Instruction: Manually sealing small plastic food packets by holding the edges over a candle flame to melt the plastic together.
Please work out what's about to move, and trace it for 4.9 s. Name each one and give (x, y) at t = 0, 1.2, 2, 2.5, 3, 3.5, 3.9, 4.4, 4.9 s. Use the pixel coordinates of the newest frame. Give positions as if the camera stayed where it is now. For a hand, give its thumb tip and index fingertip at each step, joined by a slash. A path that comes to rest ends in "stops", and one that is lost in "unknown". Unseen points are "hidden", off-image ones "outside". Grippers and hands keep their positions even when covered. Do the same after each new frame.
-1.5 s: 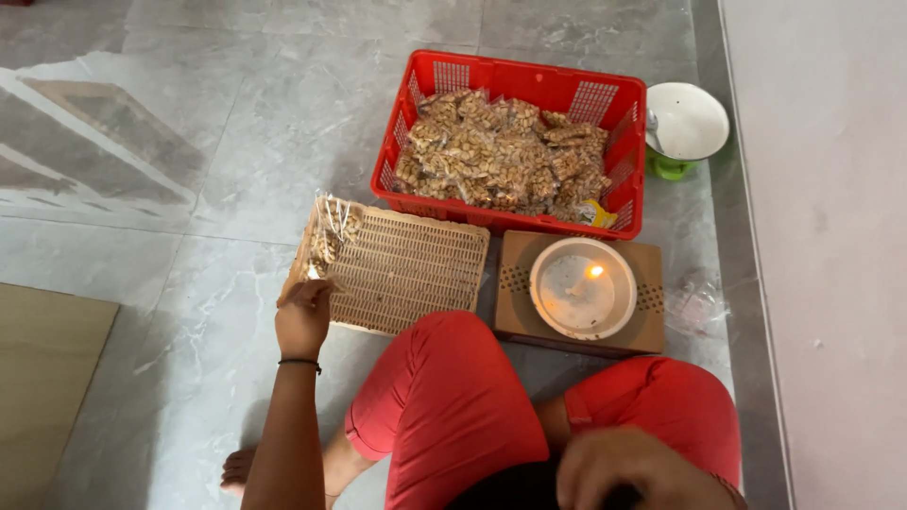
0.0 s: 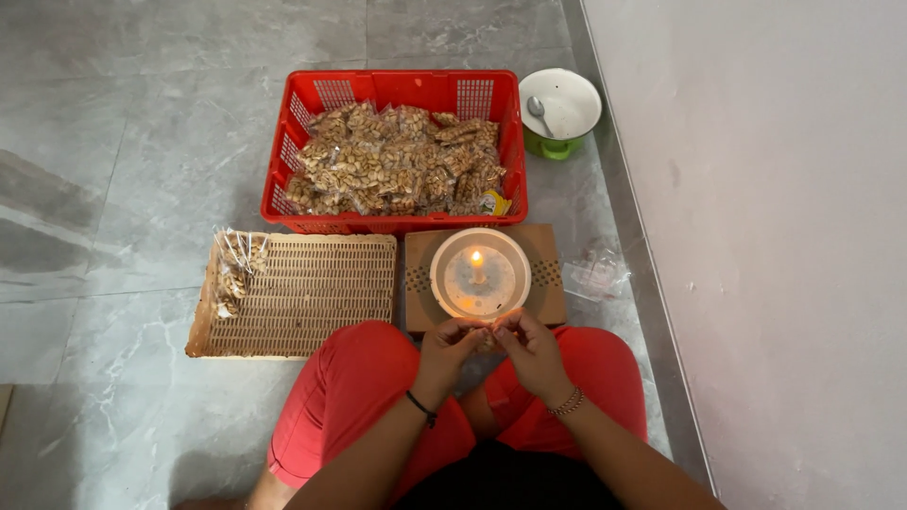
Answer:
small clear plastic snack packet: (486, 341) (483, 334) (479, 332) (478, 328) (500, 295) (501, 303) (498, 311) (485, 317) (475, 315)
left hand: (489, 329)/(488, 322) (481, 324)/(475, 321) (477, 321)/(479, 319) (474, 314)/(478, 310) (484, 273)/(495, 268) (487, 278)/(484, 276) (484, 292)/(479, 293) (456, 292)/(451, 295) (465, 291)/(472, 292)
right hand: (493, 327)/(490, 330) (483, 323)/(491, 321) (482, 319)/(485, 321) (486, 311)/(490, 319) (517, 273)/(510, 268) (512, 282)/(510, 272) (515, 289)/(511, 288) (513, 294)/(503, 307) (493, 290)/(482, 299)

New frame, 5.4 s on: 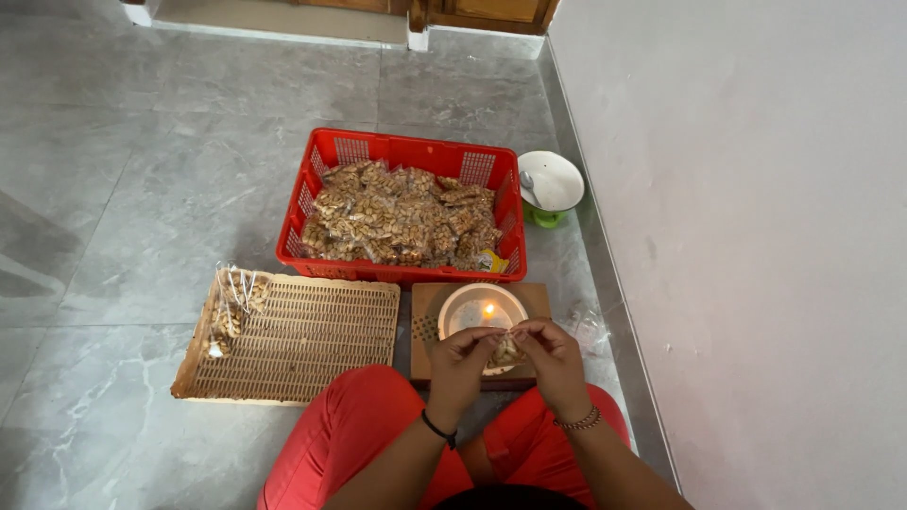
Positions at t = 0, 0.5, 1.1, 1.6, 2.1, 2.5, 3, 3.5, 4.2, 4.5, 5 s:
small clear plastic snack packet: (505, 350) (506, 350) (502, 348) (484, 342) (477, 338) (479, 337) (487, 336) (494, 340) (504, 340) stops
left hand: (496, 336)/(504, 331) (493, 342)/(504, 331) (493, 330)/(499, 332) (472, 329)/(469, 335) (464, 324)/(463, 326) (465, 322)/(466, 325) (473, 322)/(474, 323) (475, 328)/(480, 327) (487, 327)/(487, 333) stops
right hand: (518, 333)/(510, 333) (521, 332)/(513, 332) (513, 330)/(511, 335) (496, 326)/(494, 331) (485, 324)/(483, 328) (487, 323)/(486, 330) (496, 322)/(495, 327) (505, 323)/(504, 327) (515, 323)/(515, 330) stops

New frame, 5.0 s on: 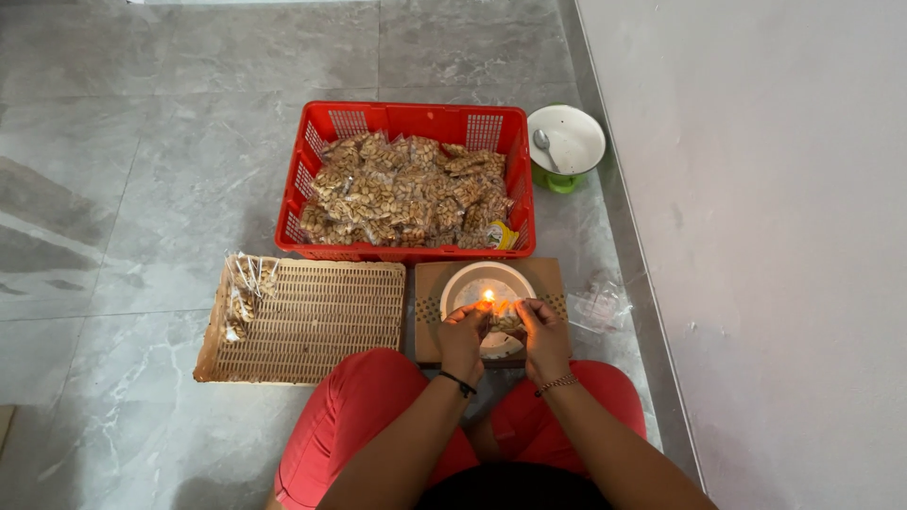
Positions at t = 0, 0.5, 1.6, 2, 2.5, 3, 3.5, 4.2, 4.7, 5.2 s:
small clear plastic snack packet: (505, 320) (488, 321) (510, 340) (510, 343) (507, 337) (506, 326) (500, 323) (496, 336) (500, 328) (501, 325)
left hand: (489, 305)/(488, 309) (475, 304)/(471, 307) (507, 328)/(507, 325) (502, 329)/(508, 329) (499, 325)/(494, 321) (497, 314)/(491, 315) (487, 309)/(484, 308) (489, 322)/(490, 316) (511, 336)/(504, 319) (498, 337)/(493, 326)
right hand: (519, 301)/(516, 307) (502, 300)/(501, 303) (515, 331)/(515, 322) (523, 331)/(519, 334) (522, 323)/(519, 326) (518, 307)/(514, 308) (510, 307)/(507, 309) (506, 333)/(507, 320) (507, 331)/(514, 324) (508, 339)/(511, 327)

